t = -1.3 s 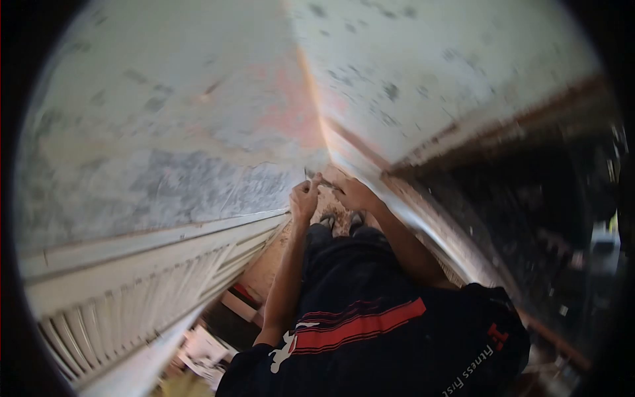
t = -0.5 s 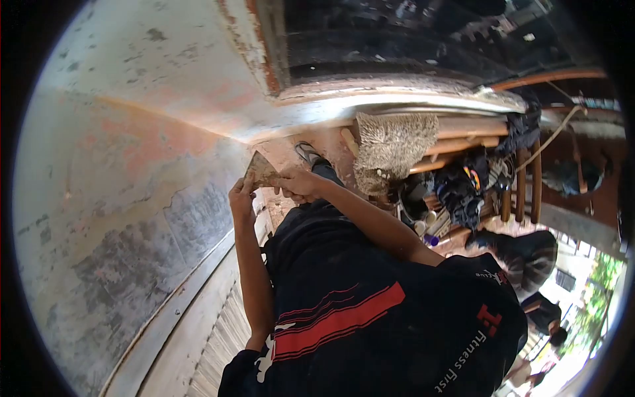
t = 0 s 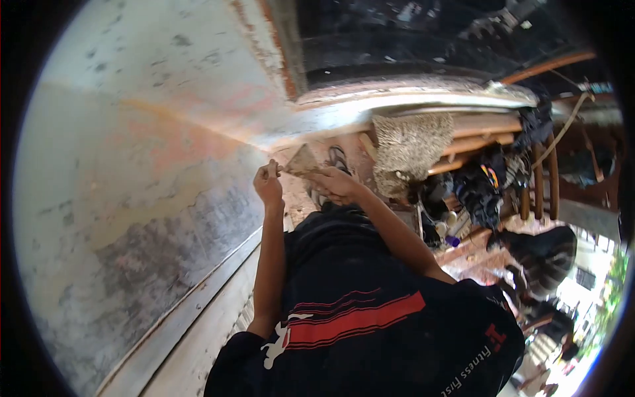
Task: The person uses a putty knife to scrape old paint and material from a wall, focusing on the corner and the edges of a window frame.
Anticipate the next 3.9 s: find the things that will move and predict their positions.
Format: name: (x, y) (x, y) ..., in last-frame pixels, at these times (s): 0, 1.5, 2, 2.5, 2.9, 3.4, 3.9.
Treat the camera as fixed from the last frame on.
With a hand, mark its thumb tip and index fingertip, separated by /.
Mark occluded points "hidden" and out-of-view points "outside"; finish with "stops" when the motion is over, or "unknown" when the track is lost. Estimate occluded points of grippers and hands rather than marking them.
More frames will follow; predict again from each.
metal putty knife with wooden handle: (307, 166) (287, 129) (294, 127) (295, 131) (290, 121) (254, 96) (222, 83)
left hand: (273, 159)/(278, 164) (260, 137)/(271, 141) (256, 142)/(266, 141) (268, 139)/(272, 135) (249, 138)/(257, 142) (234, 143)/(248, 148) (219, 148)/(234, 149)
right hand: (310, 175)/(317, 189) (307, 141)/(307, 144) (315, 136)/(314, 141) (314, 140)/(310, 145) (312, 135)/(310, 134) (278, 104)/(282, 95) (229, 91)/(240, 85)

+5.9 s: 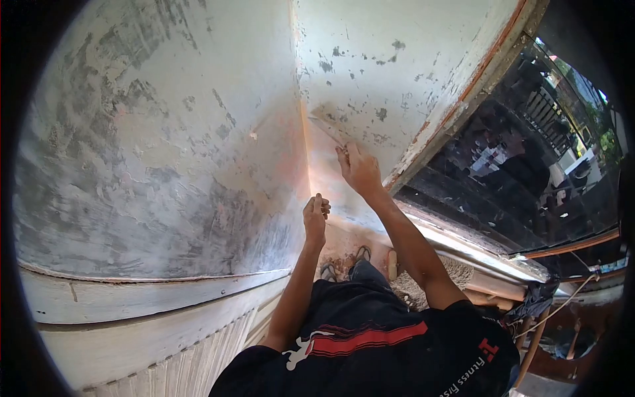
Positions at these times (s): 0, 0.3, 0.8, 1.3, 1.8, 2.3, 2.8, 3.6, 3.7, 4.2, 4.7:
metal putty knife with wooden handle: (333, 138) (331, 125) (331, 127) (331, 131) (332, 136) (334, 168) (324, 168) stops
left hand: (318, 194)/(327, 203) (315, 190)/(324, 199) (310, 181)/(320, 191) (307, 178)/(317, 186) (307, 164)/(316, 170) (326, 168)/(334, 171) (316, 162)/(322, 165) (313, 160)/(318, 162) stops
right hand: (337, 153)/(345, 152) (336, 141)/(345, 143) (336, 140)/(342, 143) (339, 146)/(344, 149) (337, 152)/(341, 154) (331, 175)/(325, 174) (331, 160)/(336, 160) (327, 160)/(328, 163) stops

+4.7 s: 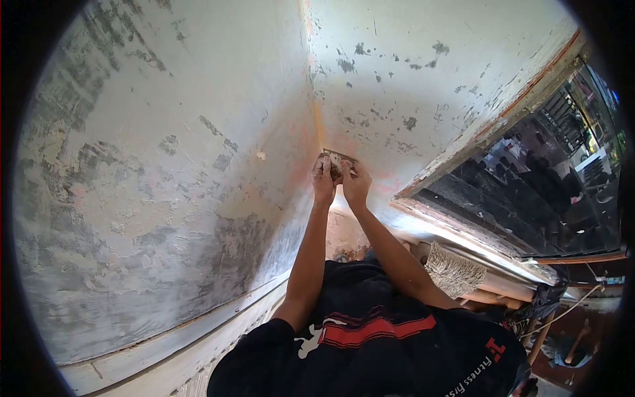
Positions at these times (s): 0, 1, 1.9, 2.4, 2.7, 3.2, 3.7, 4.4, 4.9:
metal putty knife with wooden handle: (336, 169) (338, 167) (337, 155) (336, 145) (338, 153) (338, 142) (341, 149) (339, 138) (341, 148)
left hand: (326, 157)/(332, 161) (327, 156)/(333, 156) (326, 144)/(334, 148) (322, 131)/(332, 135) (326, 141)/(333, 149) (323, 128)/(332, 133) (327, 137)/(336, 145) (325, 124)/(335, 132) (327, 136)/(336, 140)
right hand: (345, 160)/(343, 165) (344, 160)/(343, 162) (343, 147)/(344, 148) (342, 136)/(342, 142) (344, 146)/(343, 155) (344, 133)/(346, 137) (347, 141)/(347, 150) (347, 129)/(348, 138) (347, 139)/(348, 147)

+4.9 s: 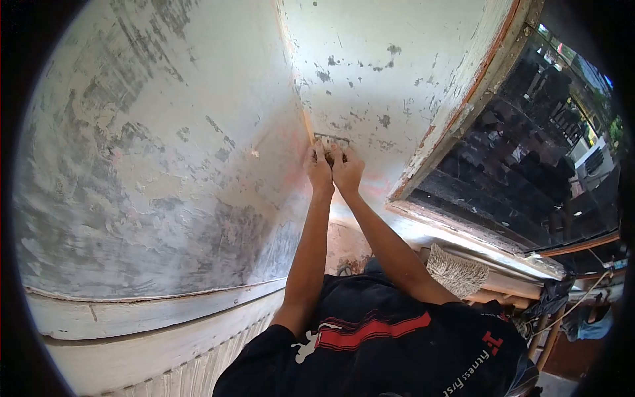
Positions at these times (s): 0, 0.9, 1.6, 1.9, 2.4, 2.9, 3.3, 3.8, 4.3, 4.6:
metal putty knife with wooden handle: (330, 152) (324, 132) (332, 136) (334, 135) (325, 123) (358, 198) (368, 208) (369, 180) (360, 185) (356, 188)
left hand: (317, 142)/(326, 146) (311, 124)/(320, 129) (318, 125)/(329, 129) (320, 123)/(329, 123) (312, 113)/(323, 119) (347, 185)/(356, 188) (349, 202)/(356, 206) (345, 205)/(353, 205) (341, 206)/(347, 207) (338, 206)/(347, 208)
right hand: (335, 143)/(337, 151) (330, 126)/(331, 133) (339, 128)/(339, 130) (340, 127)/(340, 134) (332, 118)/(334, 122) (356, 214)/(356, 208) (376, 226)/(374, 227) (386, 181)/(392, 179) (331, 138)/(329, 138) (326, 144)/(324, 141)

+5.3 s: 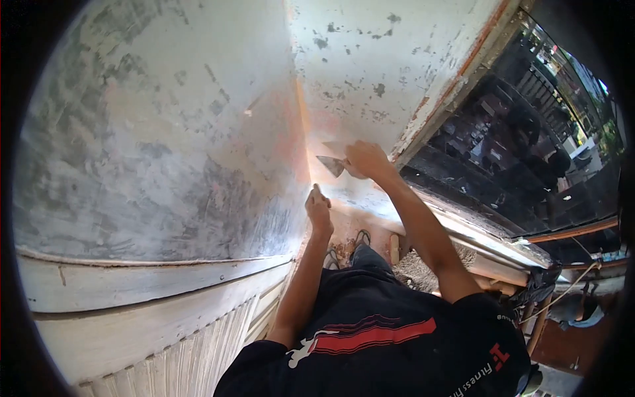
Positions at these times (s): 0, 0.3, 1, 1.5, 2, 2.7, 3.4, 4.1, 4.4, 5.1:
metal putty knife with wooden handle: (339, 165) (376, 182) (386, 196) (381, 165) (387, 160) (406, 137) (415, 136) (416, 132) (413, 136) (412, 139)
left hand: (316, 186)/(321, 197) (319, 186)/(328, 188) (379, 187)/(382, 189) (381, 154)/(383, 153) (391, 150)/(388, 150) (408, 134)/(403, 135) (416, 131)/(413, 135) (416, 128)/(414, 131) (417, 132)/(414, 136) (417, 134)/(416, 140)
right hand: (343, 161)/(348, 158) (379, 203)/(376, 205) (383, 205)/(374, 212) (395, 156)/(394, 158) (401, 152)/(398, 157) (415, 134)/(415, 128) (422, 142)/(421, 116) (420, 140)/(420, 113) (417, 146)/(415, 118) (414, 138)/(409, 144)

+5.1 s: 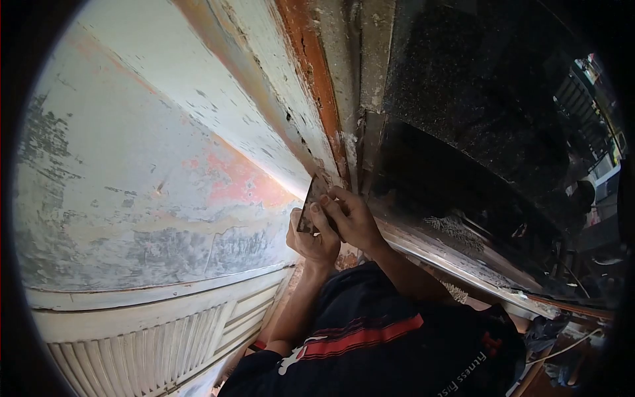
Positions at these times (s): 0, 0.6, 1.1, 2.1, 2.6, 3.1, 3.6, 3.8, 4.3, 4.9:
metal putty knife with wooden handle: (316, 204) (315, 203) (314, 203) (314, 203) (312, 197) (309, 196) (308, 197) (309, 197) (309, 194) (304, 192)
left hand: (313, 204)/(319, 208) (311, 204)/(320, 205) (313, 203)/(318, 204) (310, 203)/(316, 202) (303, 198)/(309, 194) (309, 199)/(309, 203) (304, 198)/(310, 200) (304, 197)/(311, 199) (311, 196)/(312, 205) (301, 192)/(305, 189)
right hand: (323, 201)/(321, 207) (320, 198)/(316, 191) (322, 197)/(323, 199) (319, 195)/(319, 190) (316, 191)/(318, 193) (316, 191)/(318, 195) (316, 191)/(320, 196) (316, 190)/(316, 195) (315, 188)/(309, 174) (315, 186)/(310, 172)

